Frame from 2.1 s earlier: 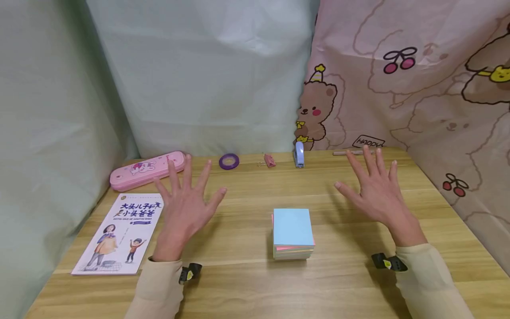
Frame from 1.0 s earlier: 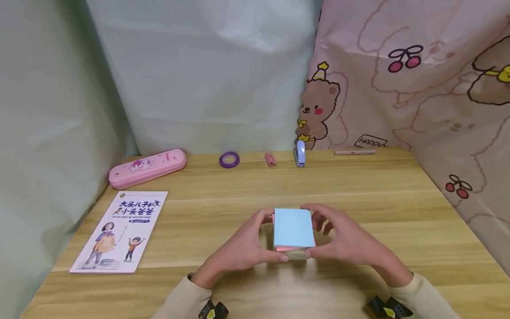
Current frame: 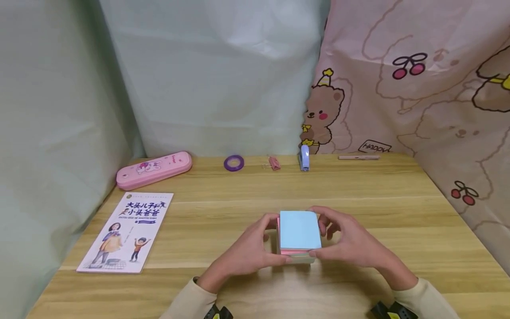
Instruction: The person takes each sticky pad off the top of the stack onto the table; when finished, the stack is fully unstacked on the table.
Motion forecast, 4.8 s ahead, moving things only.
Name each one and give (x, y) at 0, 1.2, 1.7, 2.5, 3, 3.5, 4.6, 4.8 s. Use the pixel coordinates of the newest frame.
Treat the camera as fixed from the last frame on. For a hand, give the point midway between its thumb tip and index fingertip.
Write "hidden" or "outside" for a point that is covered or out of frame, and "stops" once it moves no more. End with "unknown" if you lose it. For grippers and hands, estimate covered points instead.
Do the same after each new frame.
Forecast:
blue sticky pad: (300, 230) (269, 176) (255, 176) (242, 187) stops
right hand: (301, 232) (268, 177) (254, 175) (241, 185) (239, 187) (239, 190) (285, 176) (297, 191)

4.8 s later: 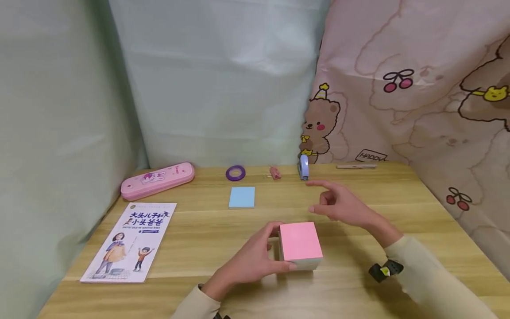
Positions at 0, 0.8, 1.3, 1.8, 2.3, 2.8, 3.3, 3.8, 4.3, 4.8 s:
pink sticky pad: (300, 241) (300, 241) (301, 242) (302, 242) (302, 240) (307, 225) (304, 209) (293, 189) (280, 190) (276, 195)
right hand: (298, 198) (301, 239) (302, 244) (301, 247) (302, 243) (306, 229) (304, 213) (291, 191) (278, 190) (274, 195)

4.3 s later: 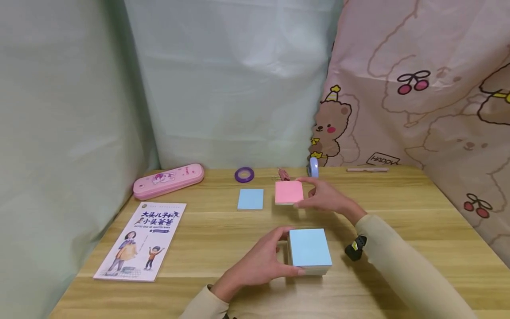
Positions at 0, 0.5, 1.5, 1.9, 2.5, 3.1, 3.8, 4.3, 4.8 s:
right hand: (287, 193) (283, 197) (281, 199) (281, 200) (282, 196) (303, 200) (311, 243) (307, 250) (308, 251)

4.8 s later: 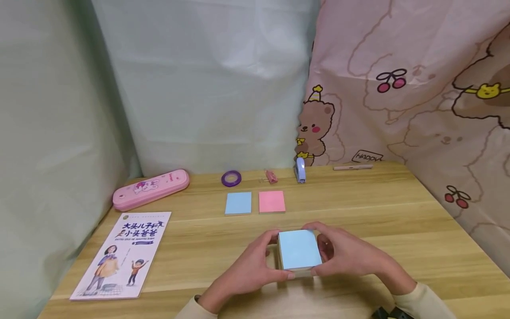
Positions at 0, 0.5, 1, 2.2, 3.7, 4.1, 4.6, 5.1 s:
blue sticky pad: (300, 249) (302, 246) (312, 219) (304, 199) stops
right hand: (298, 253) (301, 248) (310, 221) (303, 200) (301, 200) (305, 194) (306, 197) (304, 214)

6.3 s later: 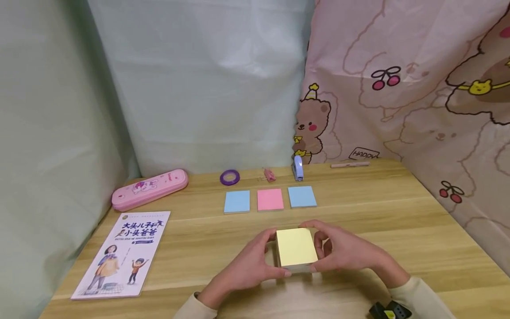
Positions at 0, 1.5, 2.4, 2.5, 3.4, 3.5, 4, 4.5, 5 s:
yellow sticky pad: (296, 246) (303, 243) (322, 214) (325, 211) (337, 198) (337, 196) (336, 192) stops
right hand: (296, 249) (302, 244) (323, 216) (325, 213) (337, 199) (337, 197) (336, 193) stops

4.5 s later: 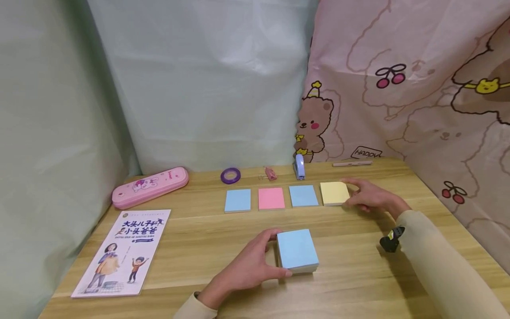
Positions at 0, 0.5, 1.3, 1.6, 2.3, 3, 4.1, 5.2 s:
right hand: (335, 193) (334, 193) (334, 196) (337, 193) (320, 209) (299, 241) (295, 250) (297, 251)

